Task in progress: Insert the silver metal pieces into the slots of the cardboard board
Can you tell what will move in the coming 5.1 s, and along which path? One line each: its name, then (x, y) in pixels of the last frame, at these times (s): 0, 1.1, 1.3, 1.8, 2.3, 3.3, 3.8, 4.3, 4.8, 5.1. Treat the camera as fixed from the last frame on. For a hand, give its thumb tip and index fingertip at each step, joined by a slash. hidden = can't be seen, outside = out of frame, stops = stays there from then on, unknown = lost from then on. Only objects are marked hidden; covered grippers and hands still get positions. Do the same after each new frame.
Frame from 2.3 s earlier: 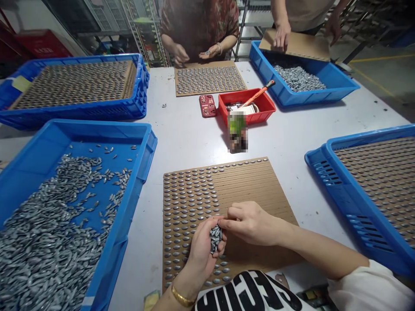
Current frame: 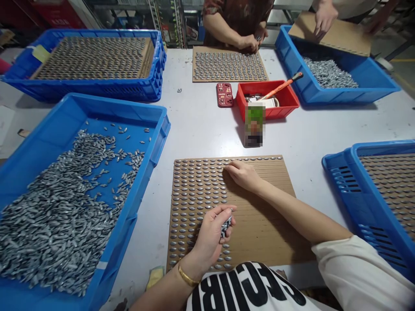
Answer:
handful of silver metal pieces: (225, 227) (221, 222) (223, 223) (224, 224) (224, 224) (222, 221) (225, 223) (226, 223) (220, 218) (224, 219)
left hand: (230, 210)/(235, 209) (226, 208)/(230, 205) (228, 208)/(231, 207) (228, 211)/(231, 209) (228, 210)/(228, 209) (230, 208)/(230, 205) (232, 210)/(233, 209) (233, 209)/(233, 210) (230, 204)/(226, 205) (236, 205)/(229, 206)
right hand: (230, 170)/(226, 170) (237, 198)/(231, 198) (238, 170)/(234, 173) (238, 169)/(232, 169) (237, 172)/(231, 170) (245, 185)/(240, 184) (243, 164)/(238, 165) (243, 164)/(240, 167) (238, 213)/(233, 210) (241, 215)/(236, 215)

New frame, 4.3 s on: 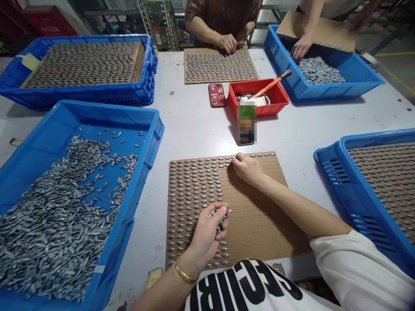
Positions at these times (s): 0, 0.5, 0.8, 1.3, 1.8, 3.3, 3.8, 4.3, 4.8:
handful of silver metal pieces: (220, 221) (214, 216) (219, 217) (219, 217) (220, 224) (227, 211) (230, 207) (238, 207) (238, 201)
left hand: (227, 207)/(227, 208) (223, 202)/(220, 204) (229, 203)/(224, 204) (219, 199)/(222, 207) (229, 209)/(228, 211) (237, 198)/(232, 200) (231, 192)/(235, 190) (243, 189)/(243, 192) (243, 186)/(241, 185)
right hand: (237, 163)/(234, 165) (231, 211)/(226, 208) (234, 212)/(229, 212) (257, 188)/(252, 188) (257, 167)/(252, 166) (242, 204)/(238, 202) (252, 164)/(249, 164) (250, 159)/(246, 161) (250, 163)/(246, 162)

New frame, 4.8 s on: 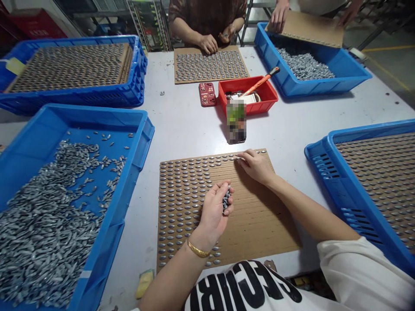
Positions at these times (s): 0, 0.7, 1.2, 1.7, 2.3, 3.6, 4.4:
handful of silver metal pieces: (226, 200) (225, 202) (227, 202) (230, 202) (229, 203) (224, 205) (233, 208)
left hand: (230, 184)/(229, 184) (231, 185)/(230, 190) (228, 189)/(232, 184) (236, 190)/(235, 190) (237, 191)/(233, 189) (226, 187)/(232, 191) (234, 191)/(237, 195)
right hand: (240, 161)/(236, 161) (235, 191)/(233, 191) (251, 164)/(249, 161) (248, 160)/(242, 158) (246, 174)/(241, 169) (261, 174)/(256, 171) (256, 157)/(249, 158)

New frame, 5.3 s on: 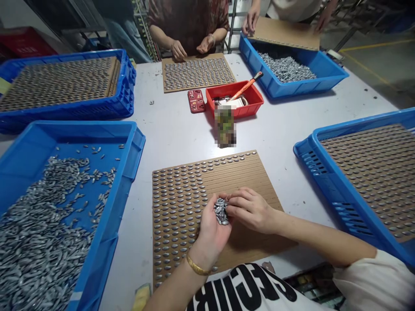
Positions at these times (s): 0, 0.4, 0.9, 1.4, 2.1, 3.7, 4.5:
handful of silver metal pieces: (221, 211) (226, 215) (228, 215) (227, 215) (231, 215) (228, 224) (229, 218)
left hand: (220, 195)/(224, 196) (231, 199)/(233, 196) (235, 199)/(235, 202) (231, 196)/(236, 197) (234, 200)/(238, 198) (235, 211)/(228, 207) (233, 201)/(236, 199)
right hand: (234, 212)/(227, 212) (238, 208)/(230, 206) (242, 204)/(236, 202) (244, 199)/(240, 200) (253, 159)/(251, 158) (238, 211)/(231, 208) (246, 188)/(238, 187)

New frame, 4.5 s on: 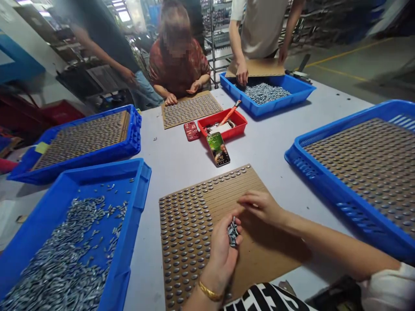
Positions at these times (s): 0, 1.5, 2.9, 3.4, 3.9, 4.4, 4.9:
handful of silver metal pieces: (232, 233) (217, 237) (214, 242) (213, 234) (222, 231) (211, 230) (220, 237)
left hand: (234, 215)/(237, 213) (219, 219)/(219, 219) (212, 226)/(215, 226) (211, 218)/(214, 215) (221, 216)/(223, 215) (209, 214)/(214, 217) (219, 221)/(223, 221)
right hand: (244, 201)/(238, 201) (222, 219)/(223, 217) (219, 188)/(217, 191) (217, 206)/(211, 205) (227, 215)/(223, 219) (231, 187)/(228, 188) (227, 184)/(224, 188)

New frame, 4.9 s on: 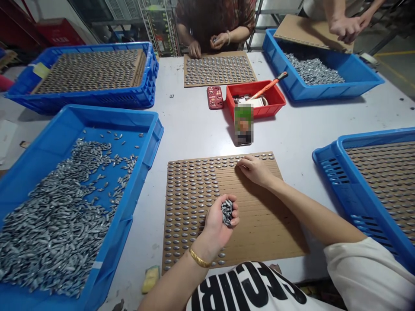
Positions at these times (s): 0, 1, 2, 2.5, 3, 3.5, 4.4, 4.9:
handful of silver metal pieces: (227, 213) (228, 206) (230, 210) (229, 207) (233, 210) (230, 207) (235, 214) (232, 217)
left hand: (229, 198)/(233, 199) (229, 189)/(230, 187) (233, 196)/(236, 193) (229, 191)/(235, 189) (232, 190)/(237, 190) (233, 189)/(236, 192) (241, 203)/(242, 196) (240, 204)/(233, 202)
right hand: (242, 165)/(238, 168) (237, 195)/(229, 194) (250, 166)/(244, 166) (250, 169)/(243, 166) (240, 197)/(234, 197) (255, 179)/(250, 178) (256, 165)/(250, 164) (243, 212)/(235, 203)

